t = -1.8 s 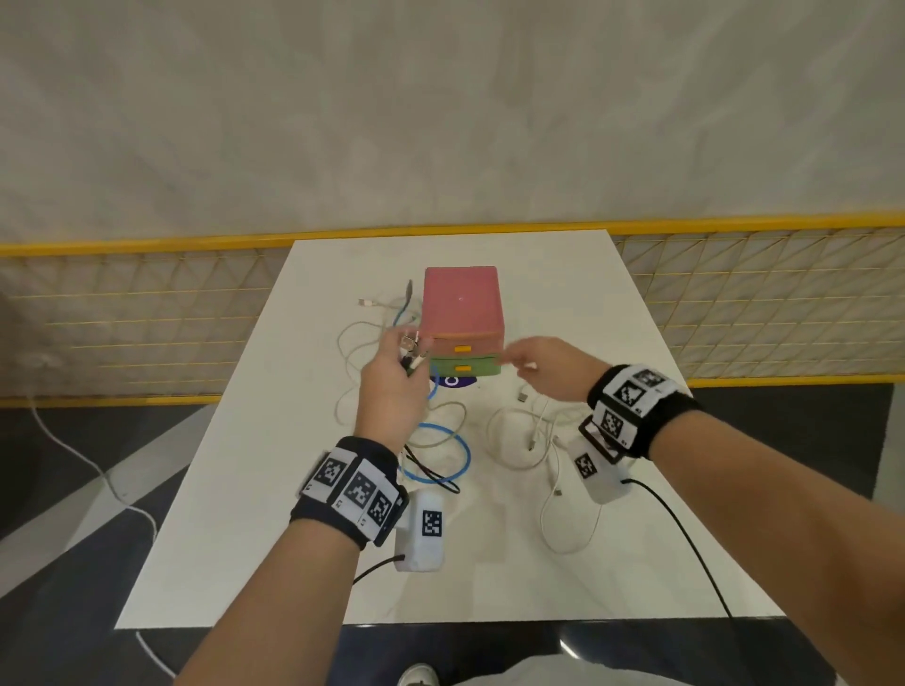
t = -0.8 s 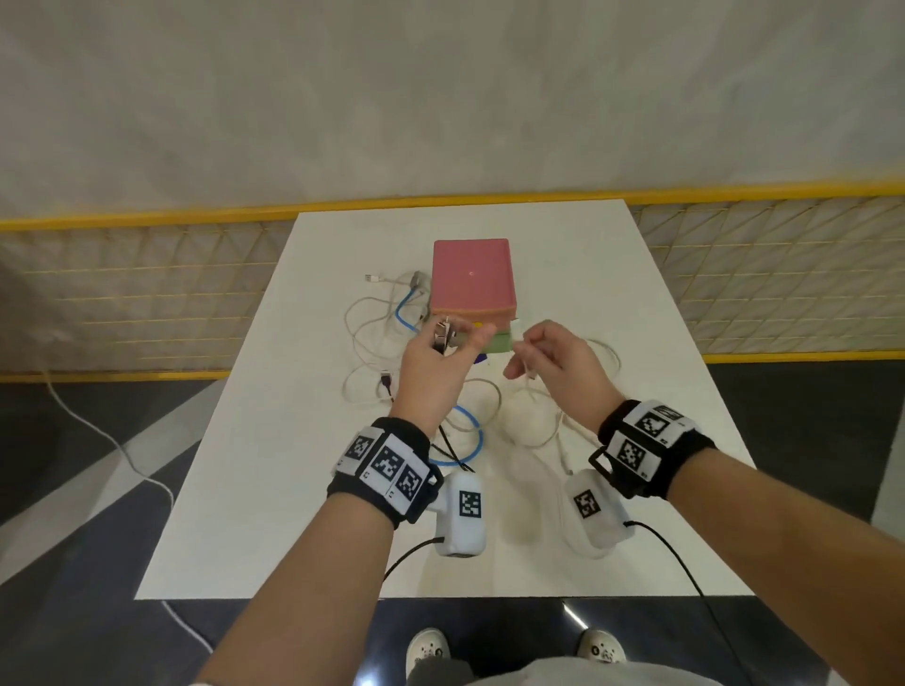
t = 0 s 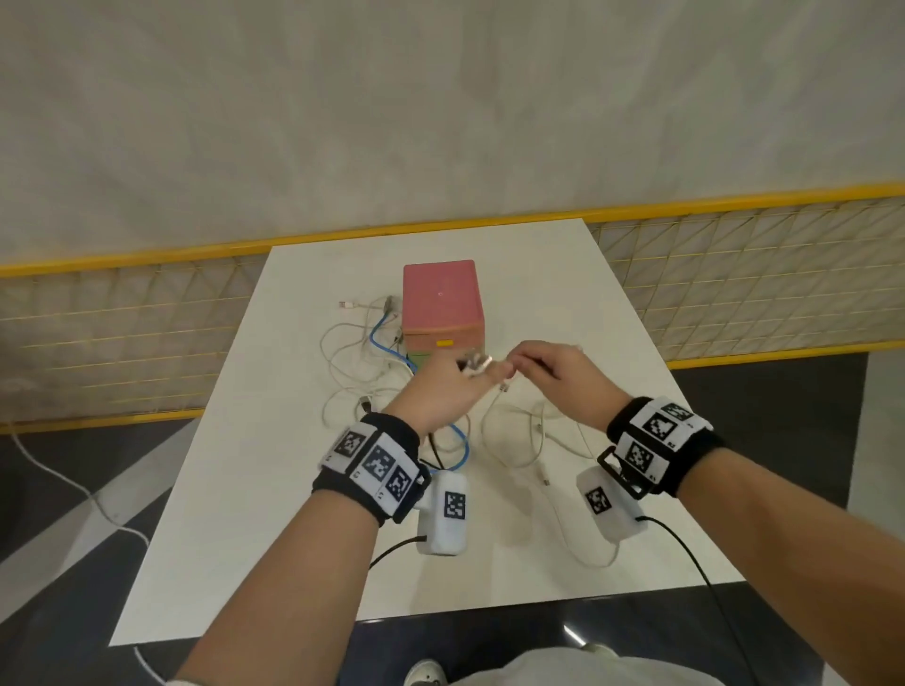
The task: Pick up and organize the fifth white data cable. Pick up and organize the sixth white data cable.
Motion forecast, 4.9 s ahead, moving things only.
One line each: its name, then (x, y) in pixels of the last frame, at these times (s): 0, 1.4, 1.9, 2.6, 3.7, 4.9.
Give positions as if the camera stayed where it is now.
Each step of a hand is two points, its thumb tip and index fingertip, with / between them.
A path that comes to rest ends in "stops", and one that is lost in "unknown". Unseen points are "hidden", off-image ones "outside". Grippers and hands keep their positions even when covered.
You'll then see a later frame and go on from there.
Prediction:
bundle of white, blue and black data cables: (417, 379) (426, 357) (425, 357) (412, 365) (421, 382) (418, 364)
thin white data cable: (534, 431) (535, 391) (528, 375) (509, 332) (422, 287) hidden
thick white data cable: (530, 441) (530, 441) (530, 441) (530, 441) (564, 461) (551, 444)
left hand: (508, 352)/(498, 368) (492, 321)/(478, 331) (496, 323)/(483, 328) (423, 280)/(412, 313) (443, 355)/(444, 325) (430, 292)/(430, 335)
right hand: (513, 363)/(508, 379) (521, 338)/(520, 359) (514, 330)/(510, 348) (544, 352)/(541, 374) (587, 412)/(568, 410) (533, 390)/(533, 408)

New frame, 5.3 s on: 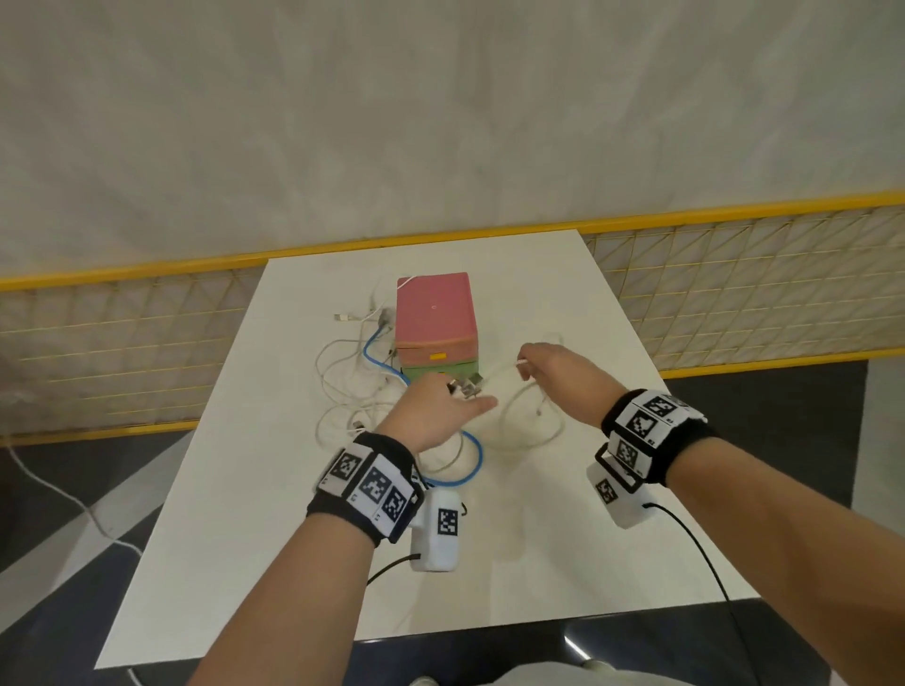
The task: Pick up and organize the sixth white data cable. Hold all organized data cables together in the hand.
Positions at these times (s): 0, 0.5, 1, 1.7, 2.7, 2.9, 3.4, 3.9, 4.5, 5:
bundle of white, blue and black data cables: (417, 389) (424, 389) (417, 392) (396, 384) (393, 381) (402, 377) (435, 371) (449, 406) (462, 396) (472, 397)
thick white data cable: (530, 410) (529, 442) (528, 438) (514, 378) (489, 309) (503, 309) (540, 347) (544, 360) (557, 367) hidden
left hand: (497, 394)/(480, 394) (491, 378)/(477, 363) (489, 383)/(475, 379) (406, 329)/(402, 338) (393, 324)/(393, 338) (424, 340)/(407, 316) (478, 332)/(466, 318) (469, 308)/(495, 288) (480, 304)/(464, 335) (482, 317)/(491, 323)
right hand: (531, 369)/(528, 381) (497, 393)/(501, 407) (494, 390)/(493, 404) (538, 385)/(532, 387) (553, 348)/(513, 322) (540, 365)/(514, 308) (427, 384)/(423, 385) (444, 378)/(440, 383) (440, 384)/(440, 364) (462, 357)/(462, 373)

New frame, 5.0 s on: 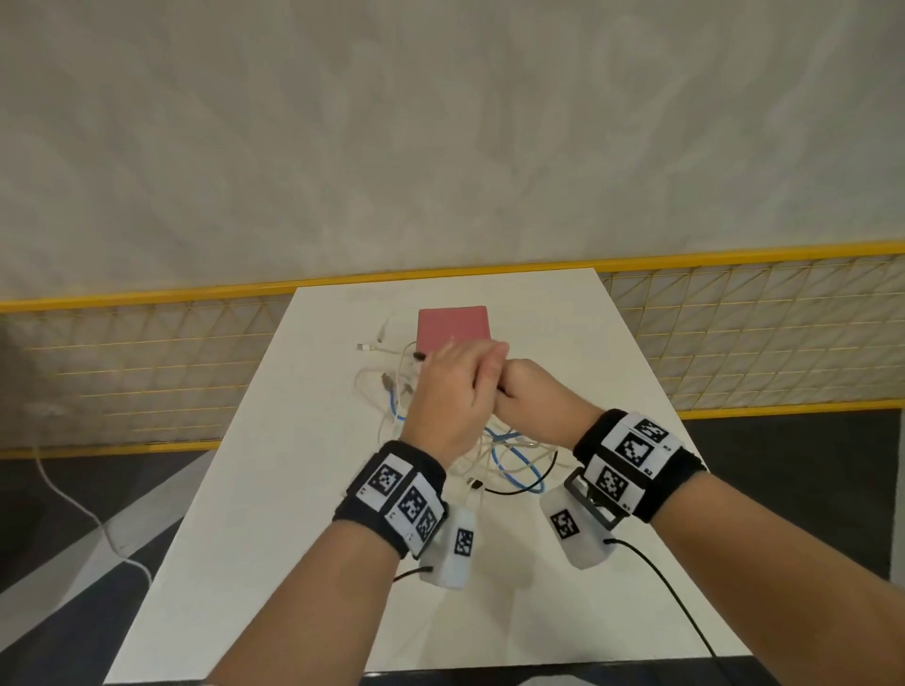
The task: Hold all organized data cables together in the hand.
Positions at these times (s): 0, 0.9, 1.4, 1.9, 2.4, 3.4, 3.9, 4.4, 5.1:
bundle of white, blue and black data cables: (488, 424) (492, 391) (508, 397) (516, 347) (478, 333) (475, 331) (460, 324) (470, 308) (453, 281)
left hand: (501, 347)/(509, 354) (442, 297)/(453, 295) (513, 307)/(511, 282) (476, 270)/(440, 329) (435, 231)/(414, 297) (410, 228)/(393, 297) (385, 216)/(378, 294) (412, 201)/(397, 281) (328, 168)/(341, 241)
right hand: (479, 385)/(479, 400) (480, 355)/(482, 364) (494, 344)/(494, 363) (563, 359)/(564, 357) (510, 350)/(503, 332) (540, 355)/(522, 367) (543, 348)/(537, 365) (478, 333)/(477, 328) (569, 399)/(572, 408)

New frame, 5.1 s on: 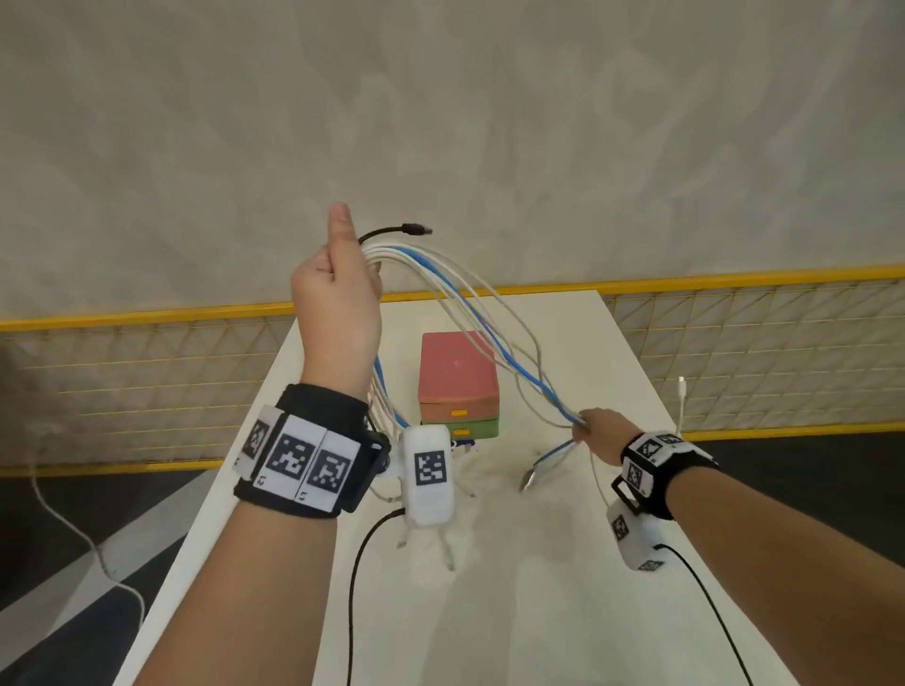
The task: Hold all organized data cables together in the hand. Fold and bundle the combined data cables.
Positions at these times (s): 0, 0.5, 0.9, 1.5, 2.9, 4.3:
bundle of white, blue and black data cables: (460, 311) (482, 356) (506, 413) (512, 435) (517, 438) (536, 481)
left hand: (337, 206)/(350, 278) (424, 261)/(417, 328) (526, 337)/(515, 370) (511, 383)/(508, 381) (537, 376)/(536, 373) (577, 492)/(572, 397)
right hand: (576, 428)/(579, 437) (543, 370)/(552, 309) (495, 361)/(480, 353) (521, 399)/(496, 367) (505, 407)/(497, 426) (514, 446)/(512, 453)

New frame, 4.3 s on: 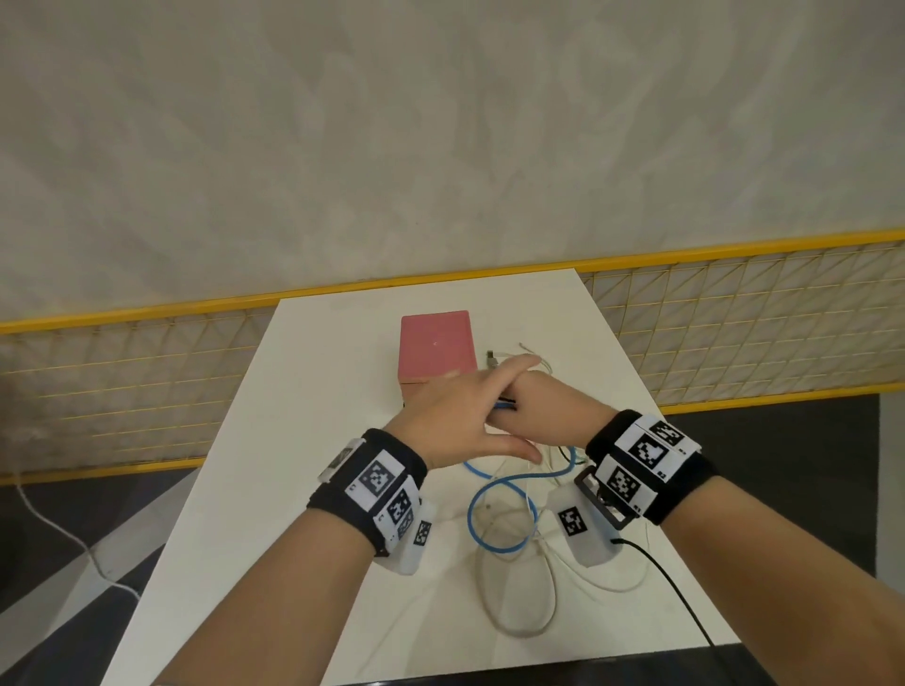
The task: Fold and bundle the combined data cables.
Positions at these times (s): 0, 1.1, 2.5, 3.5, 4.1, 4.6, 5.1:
bundle of white, blue and black data cables: (506, 446) (478, 398) (484, 399) (462, 384) (426, 350) (452, 397) (446, 377)
left hand: (543, 452)/(538, 364) (486, 336)/(482, 371) (495, 405)/(487, 414) (500, 357)/(486, 384) (438, 292)/(441, 320) (500, 388)/(464, 396) (464, 358)/(454, 388)
right hand: (486, 414)/(483, 421) (482, 371)/(476, 377) (499, 391)/(488, 358) (478, 406)/(476, 375) (446, 411)/(441, 365) (494, 389)/(477, 361) (505, 380)/(514, 391)

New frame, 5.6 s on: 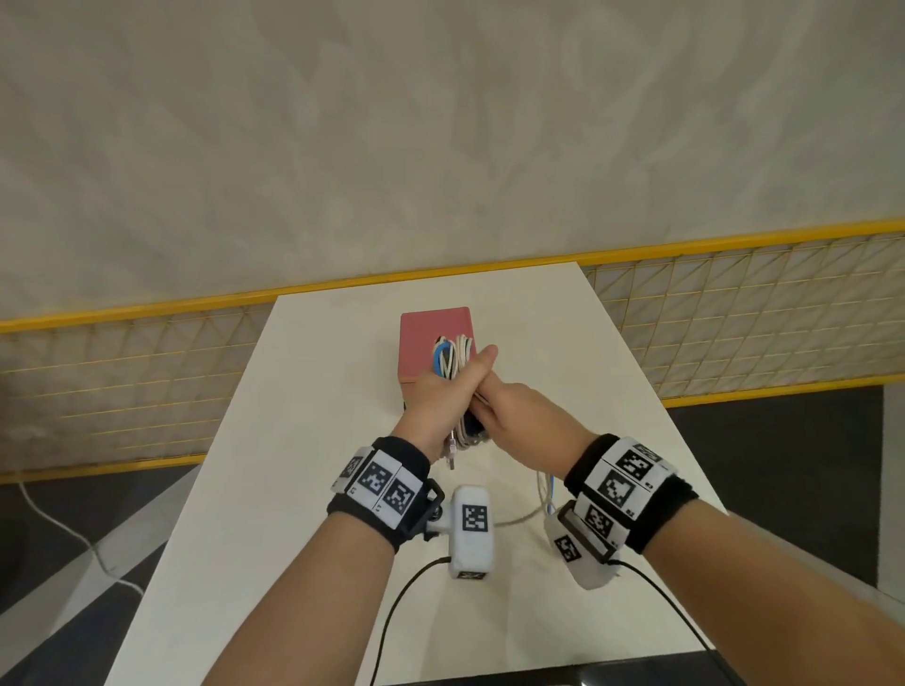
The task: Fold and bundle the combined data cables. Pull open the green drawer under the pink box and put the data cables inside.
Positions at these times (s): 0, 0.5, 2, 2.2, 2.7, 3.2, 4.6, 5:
bundle of white, blue and black data cables: (457, 385) (425, 361) (462, 406) (456, 401) (463, 386) (426, 362) (378, 394) (410, 383)
left hand: (504, 343)/(488, 364) (448, 312)/(436, 325) (480, 408)/(467, 412) (477, 400)/(463, 396) (511, 354)/(500, 362) (451, 335)/(436, 338) (402, 385)/(387, 380) (412, 406)/(413, 357)
right hand: (468, 398)/(463, 379) (481, 478)/(484, 369) (495, 407)/(479, 378) (500, 397)/(506, 401) (481, 397)/(456, 373) (487, 420)/(483, 365) (490, 390)/(470, 345) (489, 418)/(493, 388)

